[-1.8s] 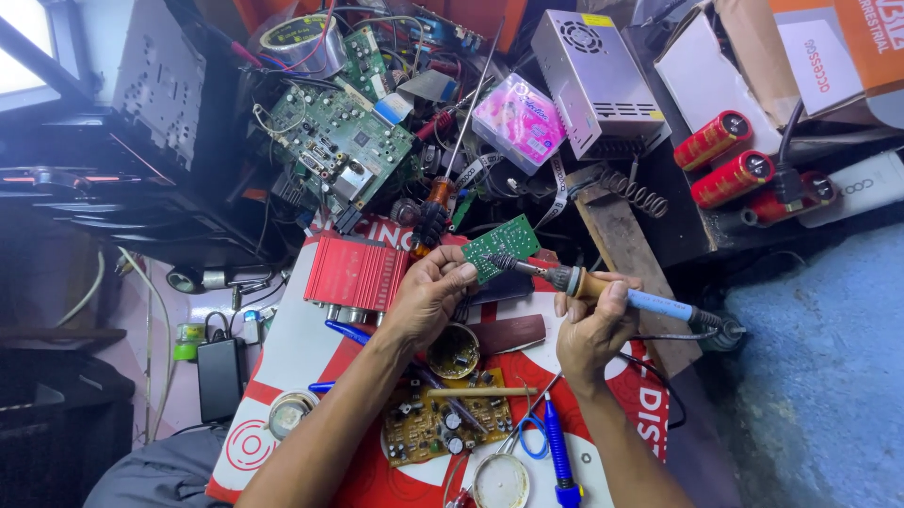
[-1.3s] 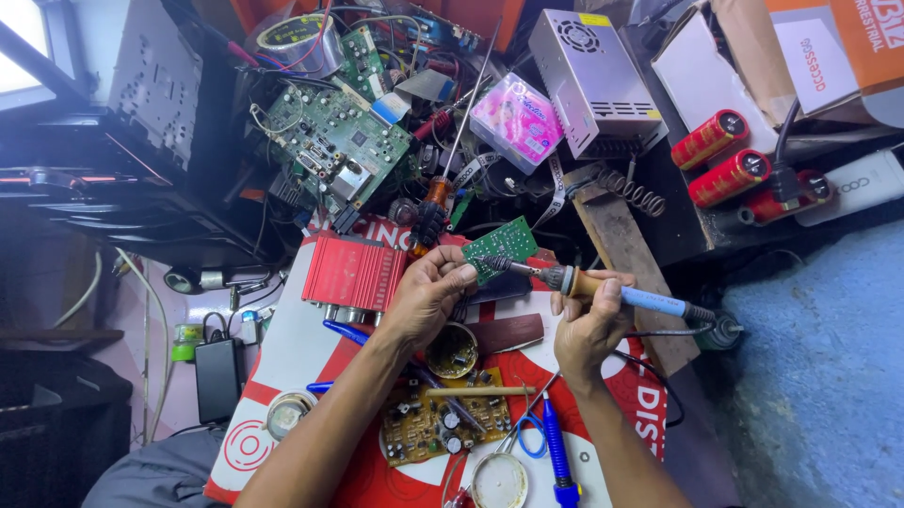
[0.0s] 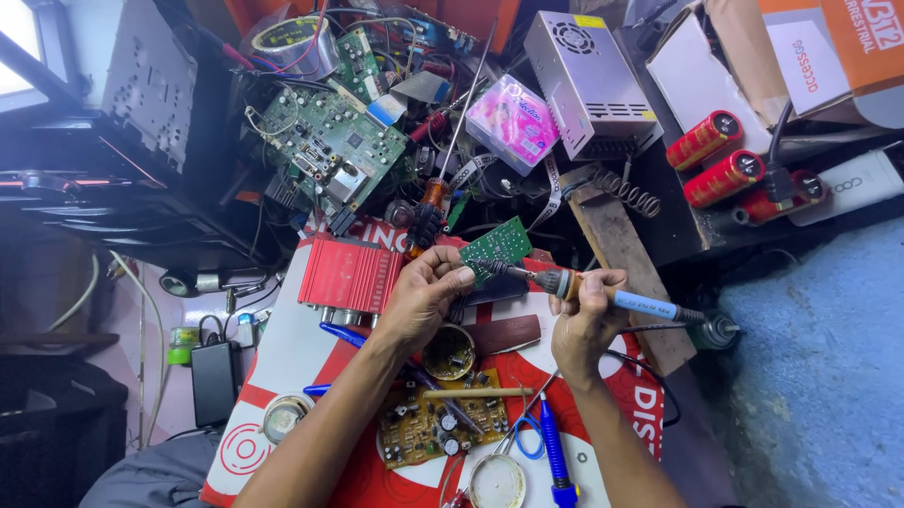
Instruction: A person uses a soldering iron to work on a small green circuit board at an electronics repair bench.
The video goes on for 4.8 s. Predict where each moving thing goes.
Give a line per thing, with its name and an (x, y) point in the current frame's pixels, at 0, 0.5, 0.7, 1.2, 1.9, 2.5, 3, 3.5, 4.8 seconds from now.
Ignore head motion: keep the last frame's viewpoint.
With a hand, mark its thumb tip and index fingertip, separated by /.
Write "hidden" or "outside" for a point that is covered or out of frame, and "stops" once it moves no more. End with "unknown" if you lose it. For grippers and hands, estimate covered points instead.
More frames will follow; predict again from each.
right hand: (594, 275)/(581, 281) (590, 277)/(588, 277) (587, 279)/(581, 282) (596, 276)/(582, 283) (596, 273)/(581, 284) (591, 283)/(579, 285) (588, 287)/(579, 284) (583, 297)/(579, 296) (597, 269)/(574, 281)

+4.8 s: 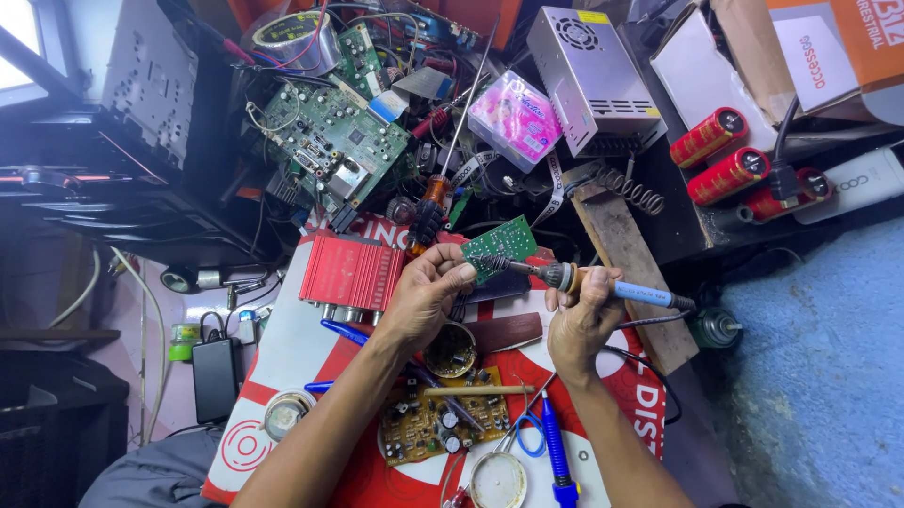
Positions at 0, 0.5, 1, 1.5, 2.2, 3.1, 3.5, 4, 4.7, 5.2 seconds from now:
small green circuit board: (499, 248) (495, 247) (496, 246) (496, 248) (501, 260) (502, 267) (499, 262) (500, 262) (494, 251) (491, 251)
soldering iron with light blue handle: (586, 281) (584, 282) (585, 284) (584, 283) (587, 273) (590, 271) (590, 276) (587, 272) (591, 284) (550, 324)
right hand: (598, 267)/(576, 279) (595, 267)/(577, 279) (594, 274)/(578, 281) (597, 272)/(577, 280) (604, 256)/(579, 274) (605, 255)/(582, 271) (607, 261)/(583, 275) (605, 255)/(581, 275) (618, 263)/(591, 284) (546, 307)/(545, 320)

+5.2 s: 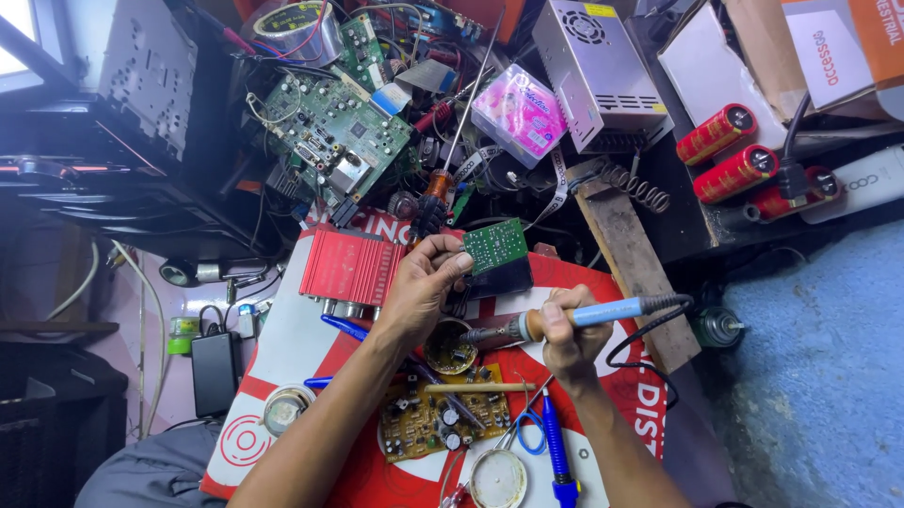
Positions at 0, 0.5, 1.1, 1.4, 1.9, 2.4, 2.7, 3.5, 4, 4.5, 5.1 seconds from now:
soldering iron with light blue handle: (554, 322) (542, 325) (549, 320) (541, 324) (608, 279) (593, 272) (592, 272) (590, 270) (592, 283) (593, 276) (592, 272)
right hand: (550, 304)/(548, 317) (535, 306)/(538, 319) (547, 304)/(546, 317) (538, 306)/(539, 320) (630, 262)/(606, 286) (611, 254)/(582, 274) (611, 255)/(580, 273) (609, 254)/(581, 263) (602, 269)/(587, 272) (608, 263)/(586, 274) (609, 257)/(580, 270)

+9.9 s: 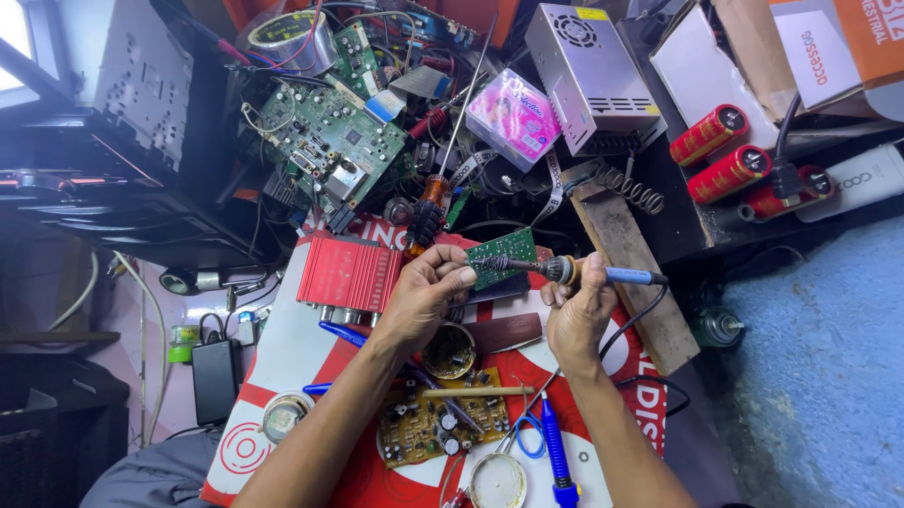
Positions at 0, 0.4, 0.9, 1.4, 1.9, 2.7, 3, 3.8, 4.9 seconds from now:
right hand: (596, 254)/(567, 268) (598, 258)/(569, 268) (599, 257)/(569, 270) (601, 255)/(572, 267) (601, 254)/(571, 267) (607, 260)/(577, 270) (601, 263)/(574, 272) (592, 267)/(570, 279) (588, 273)/(570, 283)

